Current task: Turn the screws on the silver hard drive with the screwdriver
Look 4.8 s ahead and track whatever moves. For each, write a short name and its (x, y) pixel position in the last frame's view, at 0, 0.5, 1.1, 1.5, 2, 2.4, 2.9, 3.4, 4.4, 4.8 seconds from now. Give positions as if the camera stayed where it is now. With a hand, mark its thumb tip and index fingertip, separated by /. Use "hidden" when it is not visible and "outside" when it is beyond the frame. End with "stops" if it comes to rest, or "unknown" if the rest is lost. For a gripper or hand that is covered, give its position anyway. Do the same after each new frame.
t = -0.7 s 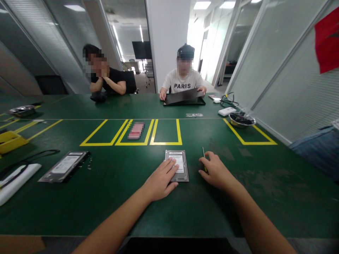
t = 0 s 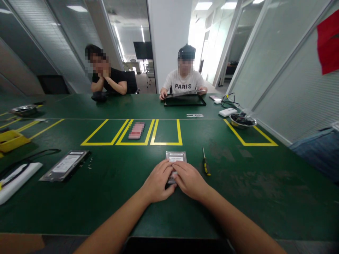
small metal screw: hidden hidden hidden hidden hidden hidden (163, 154) (164, 155) (166, 159) (166, 161)
left hand: (174, 184)/(178, 169) (129, 164)/(127, 163) (90, 169)/(92, 166) (87, 167)/(90, 168) (102, 157)/(101, 161) (152, 149)/(151, 151) (165, 153)/(163, 153) (165, 156)/(165, 154) (167, 159)/(168, 161) (166, 160)/(166, 162)
right hand: (175, 175)/(169, 167) (174, 186)/(170, 171) stops

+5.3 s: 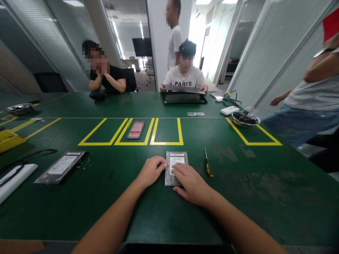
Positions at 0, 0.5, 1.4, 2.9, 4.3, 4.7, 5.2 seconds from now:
black and yellow screwdriver: (207, 164) (207, 164) (207, 164) (207, 160) (180, 147) (177, 150) (176, 152)
right hand: (177, 189)/(170, 173) (177, 188)/(171, 172) (177, 188)/(170, 173) (206, 163)/(209, 160) (180, 146)/(181, 136) (178, 147)/(177, 141) (177, 149)/(176, 143)

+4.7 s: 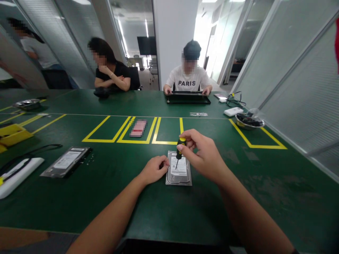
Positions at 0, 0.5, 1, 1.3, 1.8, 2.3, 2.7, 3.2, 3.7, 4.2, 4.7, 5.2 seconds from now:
black and yellow screwdriver: (180, 150) (178, 152) (177, 152) (175, 153) (175, 151) (175, 151) (173, 153) (171, 152) (169, 152) stops
right hand: (181, 147)/(180, 141) (180, 149)/(179, 143) (180, 150)/(180, 146) (176, 151)/(176, 146) (177, 147)/(178, 142) (177, 150)/(177, 145) (174, 151)/(176, 147) (172, 151)/(172, 147) (171, 151)/(168, 148) (170, 151)/(165, 147) stops

